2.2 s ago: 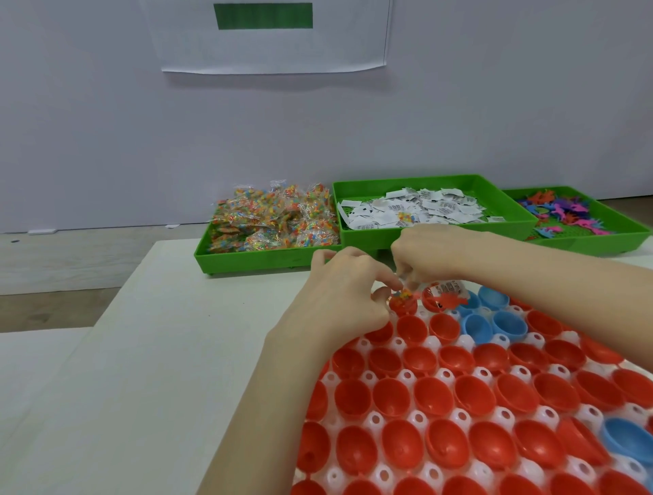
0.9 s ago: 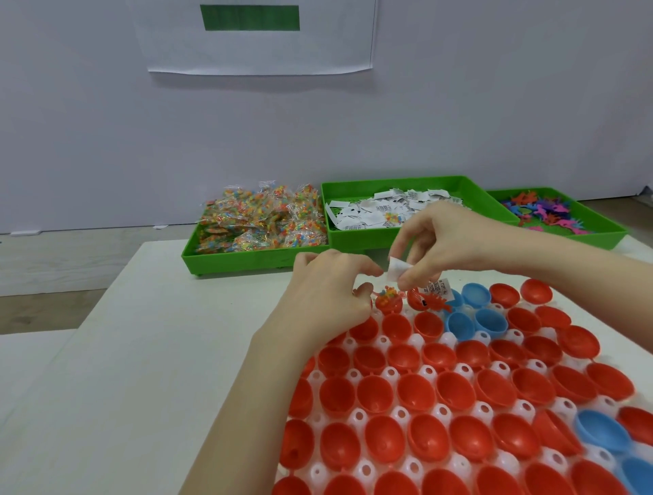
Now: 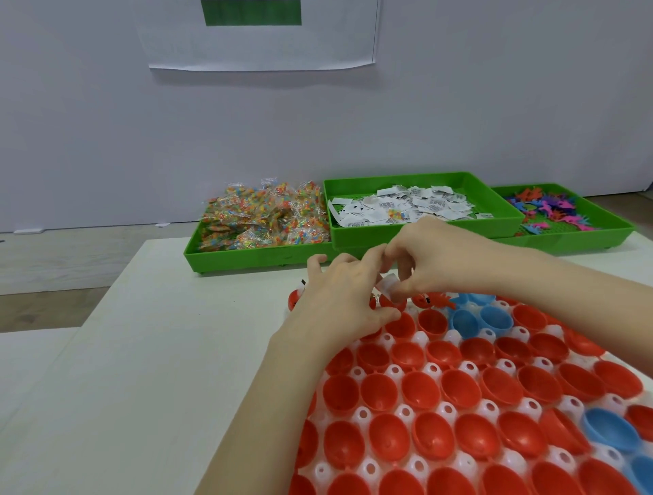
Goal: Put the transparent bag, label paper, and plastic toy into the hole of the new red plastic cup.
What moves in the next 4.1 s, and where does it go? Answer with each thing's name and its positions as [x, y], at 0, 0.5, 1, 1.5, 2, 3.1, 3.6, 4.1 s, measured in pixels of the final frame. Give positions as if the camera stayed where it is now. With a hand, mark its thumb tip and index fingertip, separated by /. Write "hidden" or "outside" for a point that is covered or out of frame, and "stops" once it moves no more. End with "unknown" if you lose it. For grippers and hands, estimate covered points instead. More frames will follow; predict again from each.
transparent bag of colorful beads: hidden hidden hidden hidden [257, 233] [250, 201] [306, 208] [415, 234]
light blue plastic toy: hidden hidden hidden hidden [536, 210] [464, 189] [477, 180] [571, 172]
white barcode label paper: hidden hidden hidden hidden hidden [447, 200] [458, 180] [491, 178]
left hand: [402, 301]/[390, 244] [405, 303]/[389, 239] [426, 267]/[393, 211] [262, 227]/[241, 244] [263, 217]/[252, 220] [234, 183]/[257, 171] [303, 183]/[324, 177] [424, 187]/[447, 217]
right hand: [381, 291]/[376, 277] [380, 299]/[384, 281] [523, 150]/[528, 160] [507, 233]/[514, 222] [530, 206]/[534, 202] [438, 197]/[450, 203] [448, 178]/[460, 199] [490, 185]/[486, 192]

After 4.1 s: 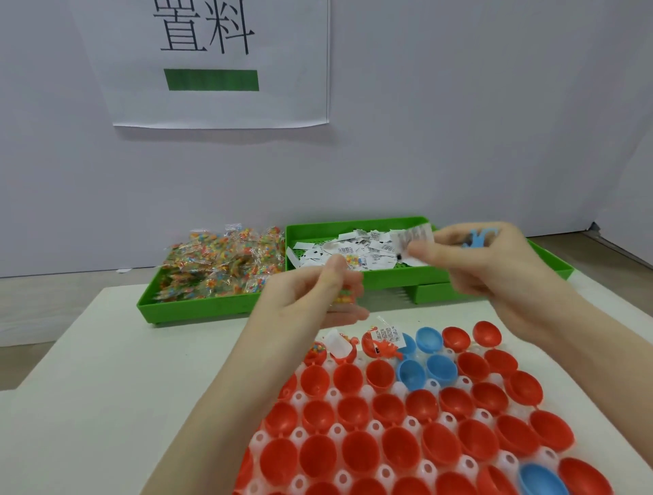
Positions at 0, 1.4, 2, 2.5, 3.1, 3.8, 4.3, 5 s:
orange plastic toy: [387, 349] [387, 349] [387, 349] hidden hidden hidden hidden [372, 348]
white barcode label paper: [388, 336] [388, 336] [388, 336] hidden hidden hidden [374, 341] [372, 334]
transparent bag of colorful beads: [344, 295] [413, 313] [403, 325] [398, 330] [385, 336] hidden hidden hidden
light blue plastic toy: [476, 240] [454, 312] [448, 278] [414, 322] [401, 338] hidden hidden hidden
white barcode label paper: [412, 242] [429, 304] [435, 277] [406, 323] [392, 332] hidden hidden hidden
left hand: [348, 252]/[376, 277] [420, 300]/[450, 280] [439, 250]/[446, 194] [403, 325]/[399, 316] [401, 343]/[398, 307] [398, 337]/[412, 307] [382, 336]/[388, 316] [370, 333]/[375, 322]
right hand: [408, 250]/[411, 253] [464, 321]/[423, 289] [428, 264]/[435, 257] [408, 315]/[405, 315] [400, 339]/[395, 323] [392, 351]/[393, 325] [367, 360]/[371, 346] [374, 325]/[367, 323]

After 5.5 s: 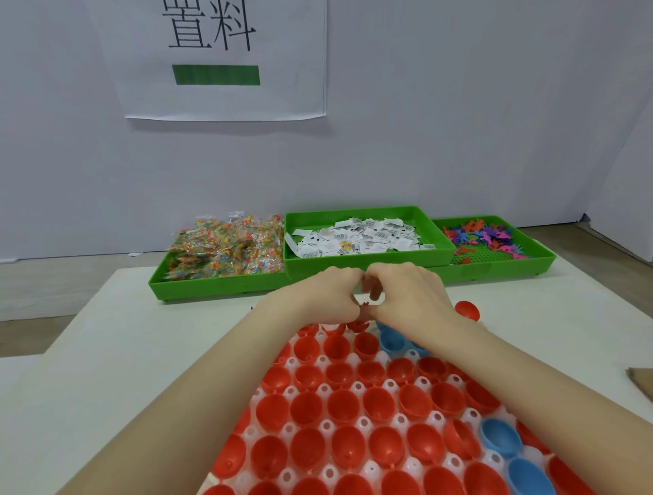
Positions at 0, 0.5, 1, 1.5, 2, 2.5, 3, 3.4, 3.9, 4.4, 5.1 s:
transparent bag of colorful beads: hidden hidden [224, 262] [216, 242] [219, 251] [237, 246] [248, 248] [252, 248] [261, 249] [305, 262] [379, 294]
white label paper: hidden hidden hidden hidden hidden hidden hidden hidden [399, 245] [401, 210] [382, 279]
left hand: [361, 304]/[368, 283] [314, 250]/[337, 232] [233, 257]/[215, 270] [227, 234]/[212, 237] [232, 250]/[223, 242] [254, 243]/[242, 233] [261, 244]/[248, 236] [264, 245]/[253, 238] [274, 246]/[262, 239] [313, 252]/[310, 249] [381, 283]/[395, 279]
right hand: [350, 299]/[356, 282] [420, 214]/[422, 218] [451, 263]/[454, 254] [466, 259]/[475, 255] [463, 262]/[482, 262] [462, 262]/[480, 257] [478, 253]/[468, 252] [478, 202]/[458, 208] [396, 242]/[400, 236] [391, 209]/[399, 194] [427, 240]/[399, 221]

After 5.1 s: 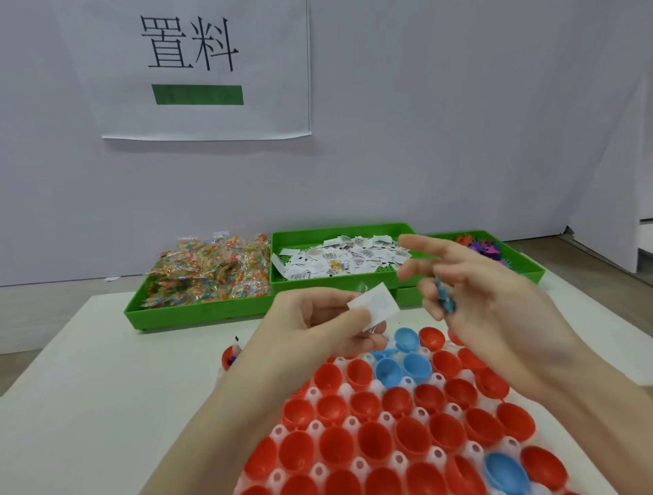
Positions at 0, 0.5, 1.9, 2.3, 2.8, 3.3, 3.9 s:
transparent bag of colorful beads: [371, 322] [382, 296] hidden hidden hidden hidden hidden
light blue plastic toy: [445, 296] [400, 300] [411, 327] [409, 331] [408, 335] stops
white label paper: [373, 305] [381, 311] [408, 320] [402, 325] [403, 328] stops
left hand: [373, 310]/[387, 306] [390, 313]/[406, 311] [423, 350]/[403, 322] [412, 344]/[400, 330] [424, 347]/[406, 318] [402, 293]/[392, 267] [218, 287]/[192, 295]
right hand: [419, 264]/[390, 244] [383, 313]/[373, 219] [405, 346]/[398, 317] [402, 338]/[398, 331] [408, 345]/[395, 324] [467, 241]/[467, 235] [437, 271]/[441, 266]

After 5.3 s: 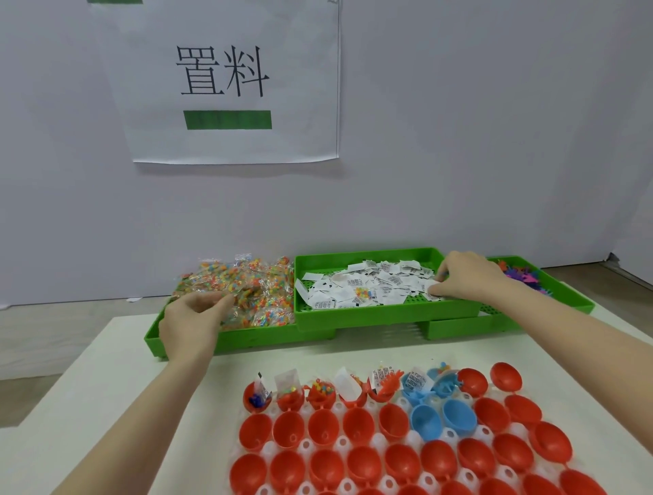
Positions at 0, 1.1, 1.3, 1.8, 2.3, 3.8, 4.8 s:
transparent bag of colorful beads: [231, 300] [484, 317] [486, 319] [491, 325] [508, 320] [456, 379] hidden
dark blue plastic toy: hidden [591, 307] [598, 296] [582, 281] [531, 299] [475, 373] [471, 381]
white label paper: [433, 290] [502, 299] [515, 302] [521, 310] [527, 311] [467, 371] [480, 373]
left hand: [232, 289]/[222, 290] [496, 303]/[496, 298] [497, 296]/[503, 291] [497, 296]/[521, 295] [506, 295]/[525, 292] [489, 401]/[457, 336] [221, 298]/[214, 306]
right hand: [428, 286]/[439, 281] [506, 301]/[497, 302] [519, 295]/[499, 268] [515, 285]/[509, 236] [495, 299]/[492, 250] [465, 381]/[452, 346] [506, 274]/[494, 265]

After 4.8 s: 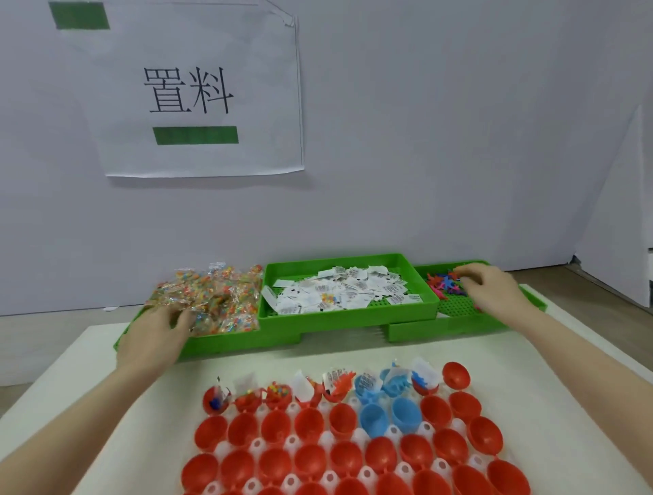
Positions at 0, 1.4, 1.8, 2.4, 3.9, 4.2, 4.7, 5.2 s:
transparent bag of colorful beads: [180, 317] [189, 326] [186, 322] [254, 331] [462, 341] hidden hidden hidden
pink plastic toy: hidden hidden hidden [314, 302] [470, 329] [466, 348] [453, 367] [448, 367]
white label paper: hidden [255, 299] [260, 299] [223, 311] [499, 359] [477, 365] hidden hidden
left hand: [190, 306]/[185, 314] [206, 318]/[217, 314] [201, 310]/[211, 307] [247, 283]/[285, 301] [468, 326]/[459, 268] [466, 348]/[441, 290] [466, 387]/[444, 318] [462, 383]/[445, 330]
right hand: [464, 278]/[455, 270] [317, 272]/[318, 279] [267, 298]/[278, 295] [267, 308]/[289, 328] [455, 320]/[451, 314] [457, 347]/[454, 343] [444, 375]/[447, 370] [439, 367]/[441, 341]

